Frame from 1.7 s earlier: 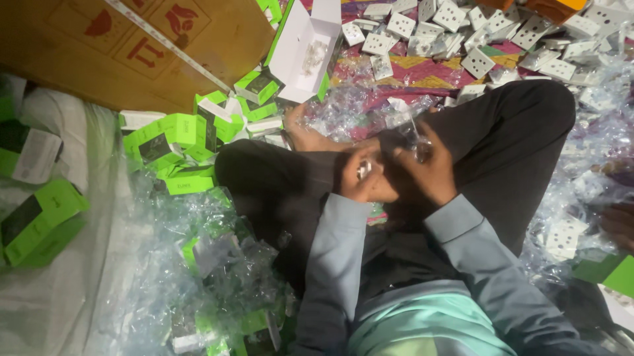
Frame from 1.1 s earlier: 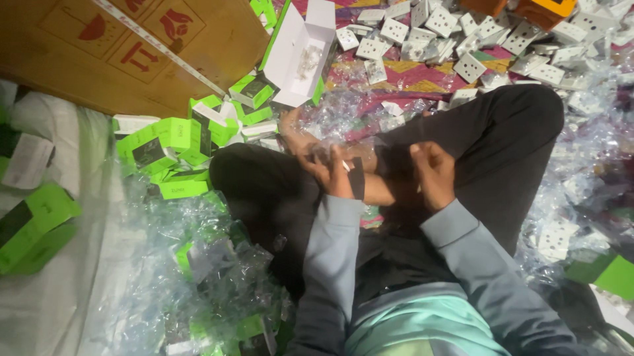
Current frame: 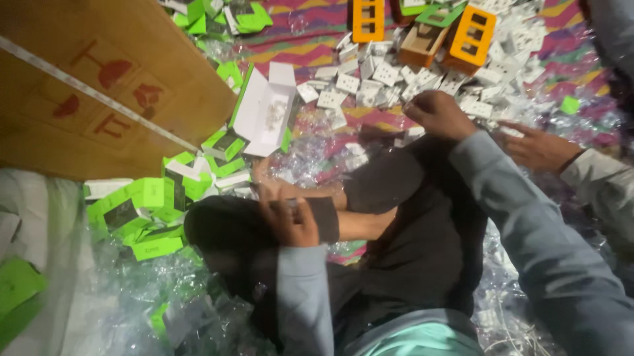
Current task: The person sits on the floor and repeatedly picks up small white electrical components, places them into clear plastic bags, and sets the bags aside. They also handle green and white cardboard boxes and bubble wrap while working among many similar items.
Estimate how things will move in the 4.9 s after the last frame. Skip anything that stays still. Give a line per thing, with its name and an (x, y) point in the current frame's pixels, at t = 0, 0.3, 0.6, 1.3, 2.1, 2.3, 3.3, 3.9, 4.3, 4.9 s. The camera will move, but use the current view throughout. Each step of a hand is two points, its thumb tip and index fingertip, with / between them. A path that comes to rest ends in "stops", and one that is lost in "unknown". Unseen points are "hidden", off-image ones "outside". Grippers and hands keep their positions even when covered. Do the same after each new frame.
white electrical socket: (369, 93) (369, 93) (369, 93) (364, 102) (322, 166) (321, 173) (314, 170) (315, 156) (326, 159) (322, 165)
clear plastic bag: hidden hidden hidden (376, 111) (340, 185) (336, 188) (326, 185) (331, 178) (339, 180) (336, 180)
left hand: (301, 199)/(282, 186) (290, 196)/(278, 177) (306, 186)/(308, 168) (350, 176)/(349, 156) (332, 176)/(346, 176) (322, 174)/(332, 177) (303, 173)/(319, 175) (320, 172)/(318, 169) (330, 169)/(337, 170) (324, 174)/(324, 168)
right hand: (409, 106)/(412, 109) (381, 106)/(382, 99) (367, 114)/(367, 104) (379, 116)/(377, 107) (339, 180)/(333, 165) (342, 173)/(337, 157) (345, 199)/(343, 192) (335, 183)/(334, 175) (341, 187)/(339, 172) (345, 176)/(345, 171)

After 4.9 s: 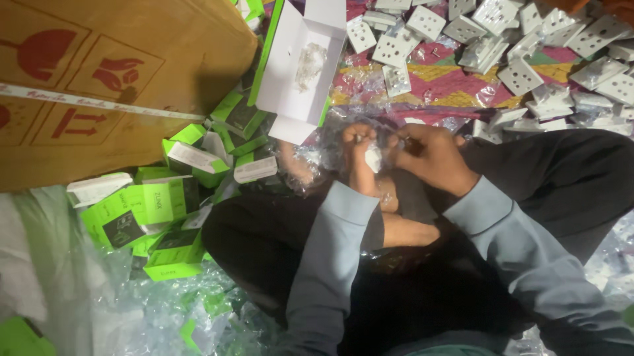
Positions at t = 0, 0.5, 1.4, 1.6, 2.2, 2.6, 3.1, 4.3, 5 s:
white electrical socket: (373, 156) (383, 138) (392, 140) (394, 144) (379, 141) (378, 133) (370, 138) (353, 127) (371, 138)
clear plastic bag: (381, 152) (388, 138) (397, 138) (400, 142) (385, 136) (391, 129) hidden hidden (375, 136)
left hand: (366, 141)/(366, 132) (387, 140)/(385, 126) (404, 149)/(397, 128) (406, 155)/(400, 133) (376, 139)/(368, 130) (385, 138)/(379, 120) (378, 142)/(373, 124) (346, 113)/(343, 102) (361, 125)/(368, 121)
right hand: (394, 153)/(394, 143) (401, 134)/(402, 134) (402, 122)/(398, 130) (403, 125)/(402, 137) (403, 124)/(419, 104) (400, 133)/(396, 135) (386, 138)/(386, 116) (384, 112)/(385, 107) (381, 138)/(377, 125)

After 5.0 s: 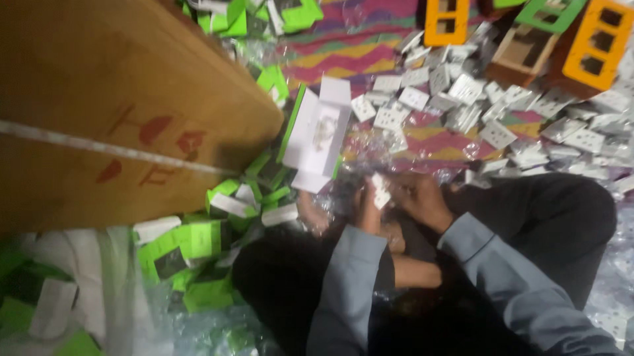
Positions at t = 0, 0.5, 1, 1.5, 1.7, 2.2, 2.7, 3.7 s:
white electrical socket: (380, 191) (389, 191) (381, 195) (381, 192) (374, 192) (367, 191) (448, 172) hidden
clear plastic bag: (384, 189) (398, 183) (402, 185) (400, 183) (395, 185) (390, 188) (389, 190) hidden
left hand: (371, 179)/(378, 176) (376, 186)/(387, 176) (380, 200)/(377, 184) (394, 194)/(380, 177) (388, 192)/(371, 175) (382, 189)/(369, 174) (405, 190)/(394, 180) (388, 184)/(390, 181)
right hand: (390, 190)/(385, 179) (404, 173)/(397, 182) (416, 164)/(412, 174) (406, 169)/(408, 165) (399, 180)/(398, 172) (392, 191)/(386, 179) (426, 169)/(426, 170) (474, 109)/(481, 89)

